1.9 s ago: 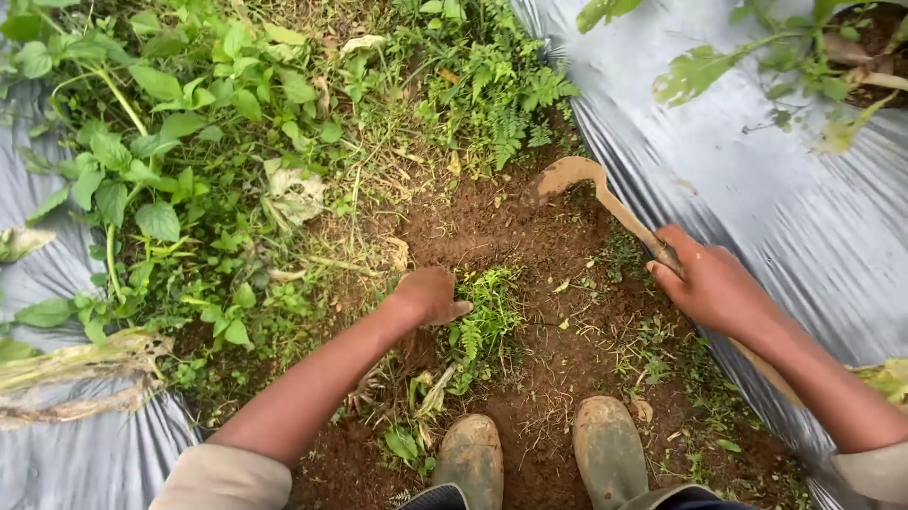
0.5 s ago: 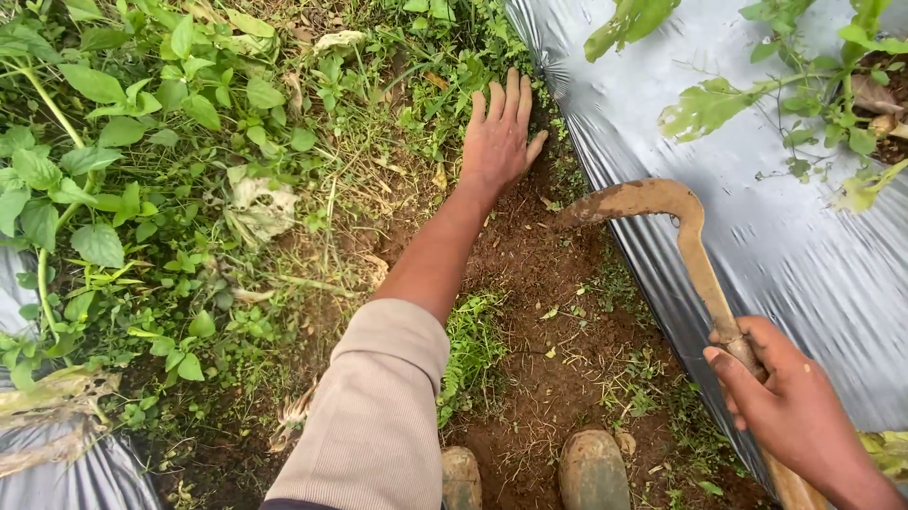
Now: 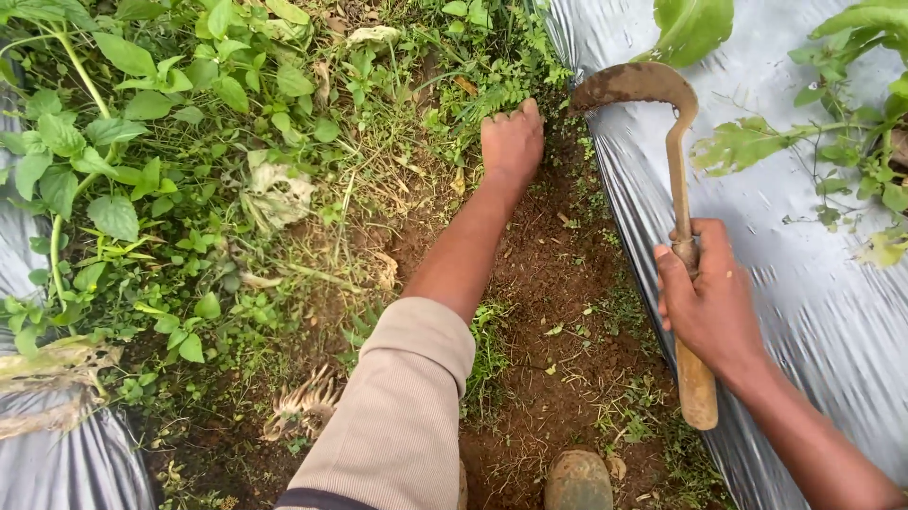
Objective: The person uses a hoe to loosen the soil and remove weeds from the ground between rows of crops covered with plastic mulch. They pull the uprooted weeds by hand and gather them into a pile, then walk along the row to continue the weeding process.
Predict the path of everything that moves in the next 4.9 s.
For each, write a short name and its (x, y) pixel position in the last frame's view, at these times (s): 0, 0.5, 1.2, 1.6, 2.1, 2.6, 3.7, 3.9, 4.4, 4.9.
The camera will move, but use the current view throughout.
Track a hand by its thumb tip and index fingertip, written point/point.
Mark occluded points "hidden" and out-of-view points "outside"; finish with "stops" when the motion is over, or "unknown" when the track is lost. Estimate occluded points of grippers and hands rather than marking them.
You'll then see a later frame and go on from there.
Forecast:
sickle with wooden handle: (681, 220) (614, 206) (643, 141) (619, 188) (714, 158) (705, 155) (694, 157) (670, 174) (652, 173) (637, 189)
left hand: (529, 123)/(522, 121) (528, 142)/(519, 146) (520, 150)/(516, 155) (522, 159)/(516, 166) (576, 146)/(548, 95) (531, 130)/(536, 111) (555, 162)/(518, 160) (521, 182)/(509, 181) stops
right hand: (659, 251)/(672, 250) (603, 233)/(611, 222) (624, 179)/(629, 167) (614, 216)/(613, 206) (695, 190)/(694, 188) (687, 190)/(687, 191) (678, 186)/(677, 183) (656, 208)/(656, 203) (624, 213)/(636, 205) (617, 231)/(629, 219)

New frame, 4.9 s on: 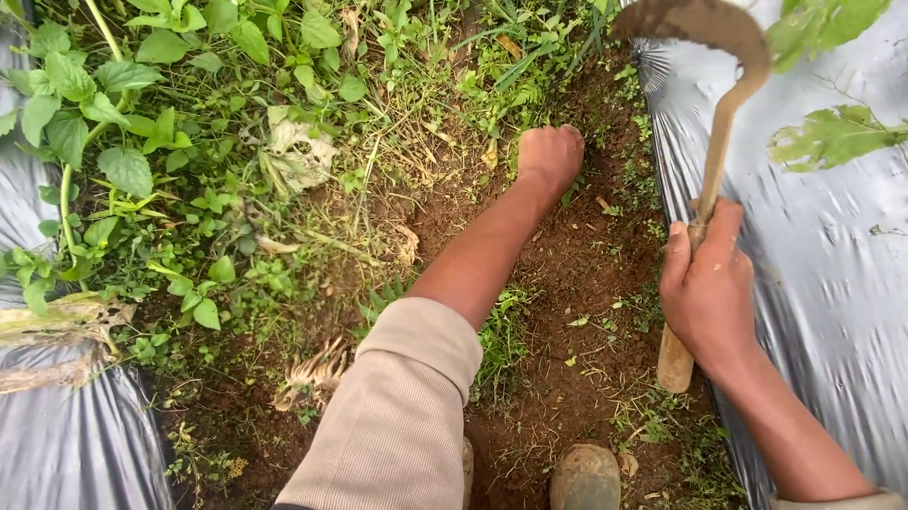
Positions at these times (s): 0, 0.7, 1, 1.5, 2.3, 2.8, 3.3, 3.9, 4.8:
sickle with wooden handle: (711, 181) (663, 198) (671, 168) (658, 197) (700, 255) (834, 204) (825, 196) stops
left hand: (561, 162)/(549, 157) (554, 162)/(546, 157) (541, 173)/(540, 156) (554, 172)/(549, 174) (522, 190)/(519, 193) (574, 156)/(537, 158) (570, 131)/(578, 122) (516, 136)/(538, 114) (525, 135)/(539, 96)
right hand: (680, 228)/(695, 215) (657, 225)/(660, 215) (649, 204)/(658, 194) (645, 226)/(656, 219) (688, 290)/(704, 285) (805, 231)/(814, 216) (796, 229)/(801, 210) stops

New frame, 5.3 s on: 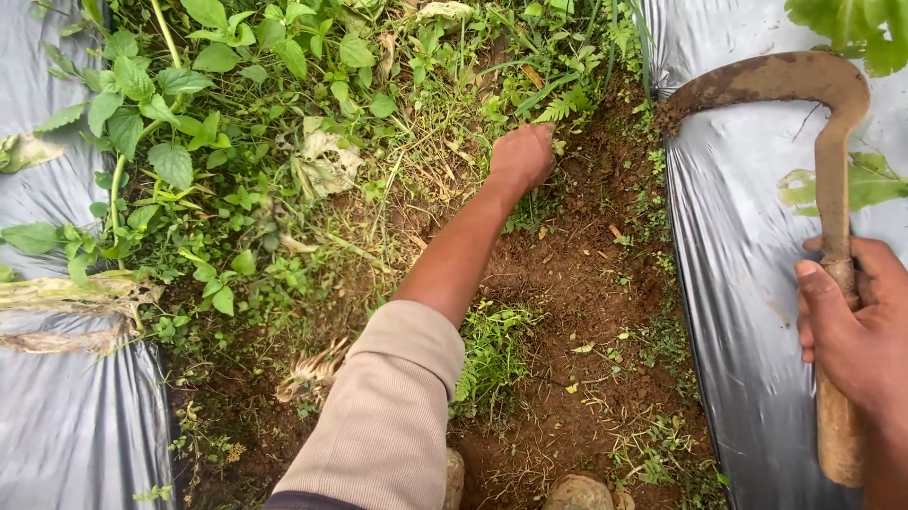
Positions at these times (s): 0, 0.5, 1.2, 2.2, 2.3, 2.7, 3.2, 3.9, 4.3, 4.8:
sickle with wooden handle: (834, 234) (833, 238) (826, 237) (825, 232) (826, 231) (825, 235) (673, 246) (625, 215) (643, 240) (643, 231)
left hand: (529, 151)/(547, 140) (528, 208)/(525, 215) (520, 204)/(509, 222) (534, 168)/(518, 158) (570, 159)/(531, 141) (527, 184)/(510, 186) (508, 186)/(506, 178) (539, 167)/(510, 160) (529, 177)/(522, 170) (511, 149)/(497, 114)
right hand: (807, 264)/(810, 252) (807, 264)/(807, 253) (799, 264)/(803, 249) (790, 263)/(787, 320) (788, 267)/(785, 309) (794, 264)/(813, 239) (657, 279)/(666, 268) (609, 239)/(615, 231) (627, 264)/(633, 261) (625, 255)/(631, 251)

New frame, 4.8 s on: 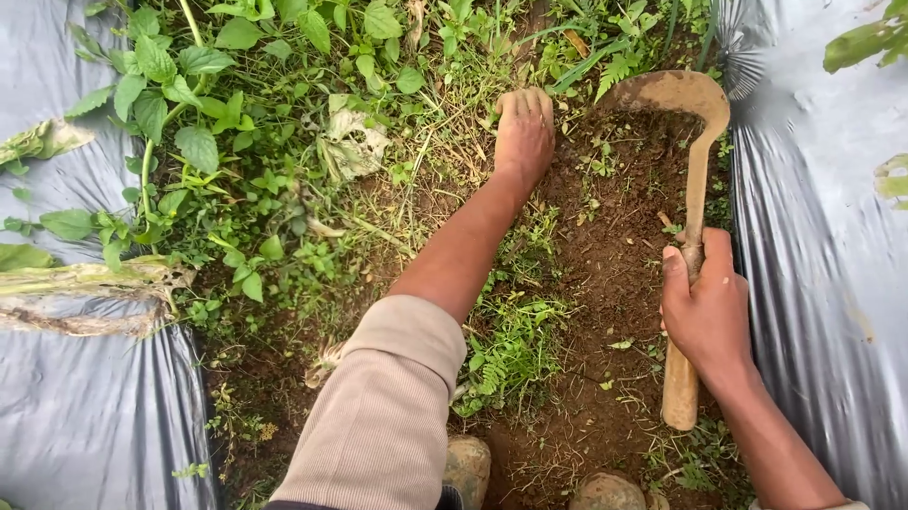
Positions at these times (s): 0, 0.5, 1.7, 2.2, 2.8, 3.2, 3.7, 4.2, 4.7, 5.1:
sickle with wooden handle: (694, 227) (682, 162) (621, 266) (609, 303) (676, 256) (680, 264) (670, 269) (669, 252) (597, 281) (588, 332)
bunch of green weeds and ferns: (511, 337) (511, 337) (511, 337) (511, 337) (511, 337) (511, 337) (511, 337) (511, 337) (511, 337) (496, 325)
left hand: (545, 130)/(530, 90) (533, 118)/(517, 142) (512, 206)/(494, 215) (505, 246)/(485, 248) (550, 225)/(523, 227) (544, 187)/(529, 181) (537, 186)/(527, 195) (525, 200)/(516, 196) (477, 249)/(461, 256) (515, 282)/(518, 248)
right hand: (671, 254)/(679, 249) (656, 196)/(664, 185) (610, 289)/(602, 284) (603, 330)/(598, 329) (653, 282)/(655, 280) (656, 293)/(662, 292) (652, 301)/(652, 297) (650, 282)/(650, 277) (591, 297)/(585, 294) (586, 363)/(580, 356)

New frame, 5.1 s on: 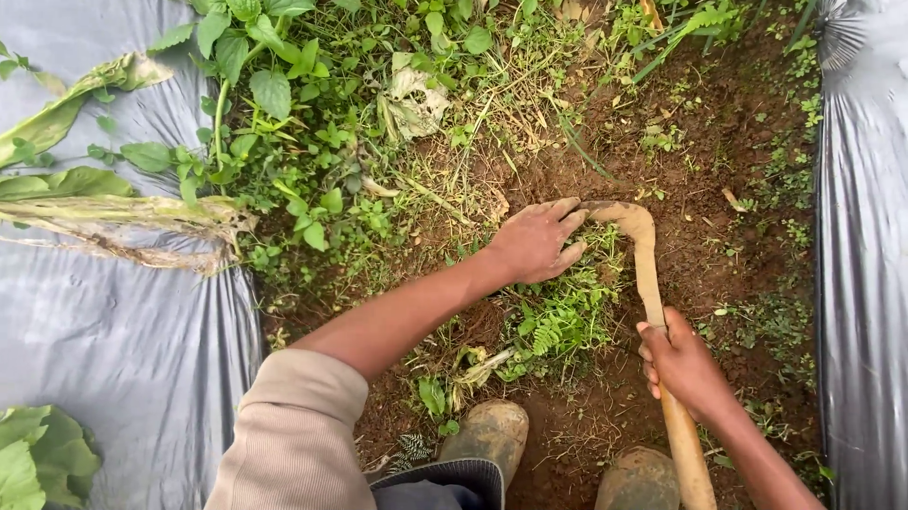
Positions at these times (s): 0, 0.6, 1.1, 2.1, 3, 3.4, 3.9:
sickle with wooden handle: (651, 305) (639, 317) (672, 293) (631, 310) (627, 327) (624, 331) (643, 312)
bunch of green weeds and ferns: (553, 295) (553, 298) (550, 304) (492, 264) stops
dried beige plant stumps: (426, 323) (426, 323) (426, 323) (426, 323) (403, 318) (466, 319) (562, 323)
left hand: (587, 247)/(586, 216) (568, 263)/(555, 233) (560, 269)/(555, 240) (379, 309)/(355, 309) (398, 327)/(363, 331) (433, 333)/(408, 308) (434, 371)/(422, 415)
right hand: (648, 334)/(640, 329) (637, 346)/(630, 346) (668, 315)/(668, 299) (625, 329)/(624, 296) (623, 351)/(618, 321) (621, 354)/(617, 319) (644, 337)/(637, 314)

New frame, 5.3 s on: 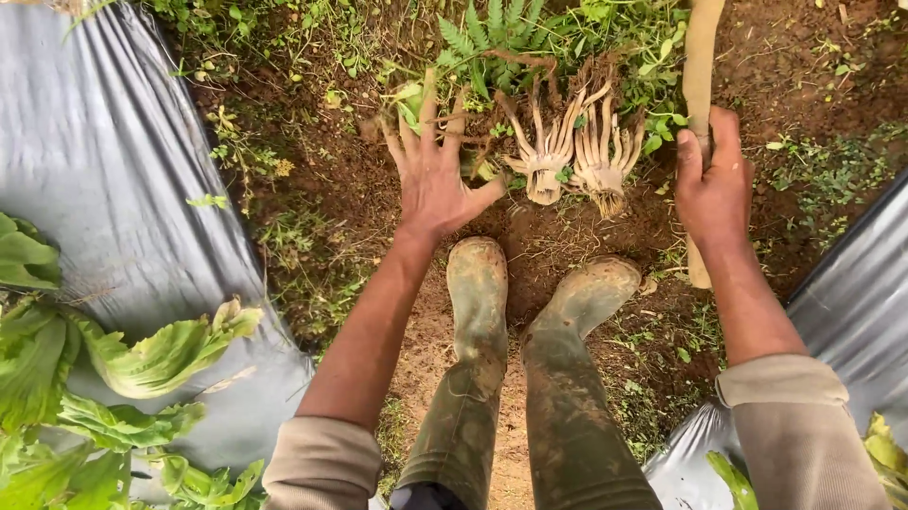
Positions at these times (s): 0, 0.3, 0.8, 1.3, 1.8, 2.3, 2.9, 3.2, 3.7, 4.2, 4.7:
sickle with wooden handle: (697, 113) (679, 137) (644, 151) (618, 193) (617, 286) outside hidden hidden hidden outside outside
bunch of green weeds and ferns: (567, 57) (563, 52) (562, 51) (551, 74) (536, 159) outside hidden hidden hidden hidden outside
dried beige plant stumps: (573, 153) (573, 153) (571, 128) (586, 129) (588, 219) outside hidden hidden hidden hidden outside
left hand: (512, 181)/(462, 92) (503, 190)/(487, 81) (468, 155)/(487, 57) (505, 177)/(476, 134) (510, 273)/(461, 162) outside unknown
right hand: (688, 133)/(691, 124) (662, 165)/(669, 157) (628, 179)/(634, 169) (595, 223)/(624, 197) (601, 323)/(620, 284) outside unknown

